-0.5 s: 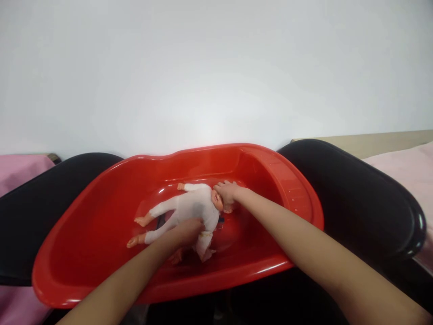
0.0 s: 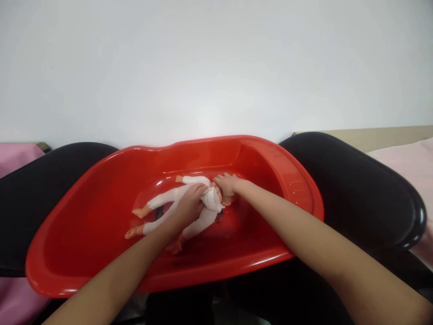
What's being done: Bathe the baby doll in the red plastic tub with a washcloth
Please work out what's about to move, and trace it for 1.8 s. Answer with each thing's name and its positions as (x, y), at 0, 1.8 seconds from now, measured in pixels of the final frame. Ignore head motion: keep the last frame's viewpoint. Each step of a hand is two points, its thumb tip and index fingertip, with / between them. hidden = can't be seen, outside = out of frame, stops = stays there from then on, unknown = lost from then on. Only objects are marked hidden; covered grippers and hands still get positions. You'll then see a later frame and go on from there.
white washcloth: (212, 200) (207, 213)
left hand: (203, 203)/(210, 192) (200, 220)/(207, 207)
right hand: (226, 206)/(215, 188) (209, 213)/(204, 214)

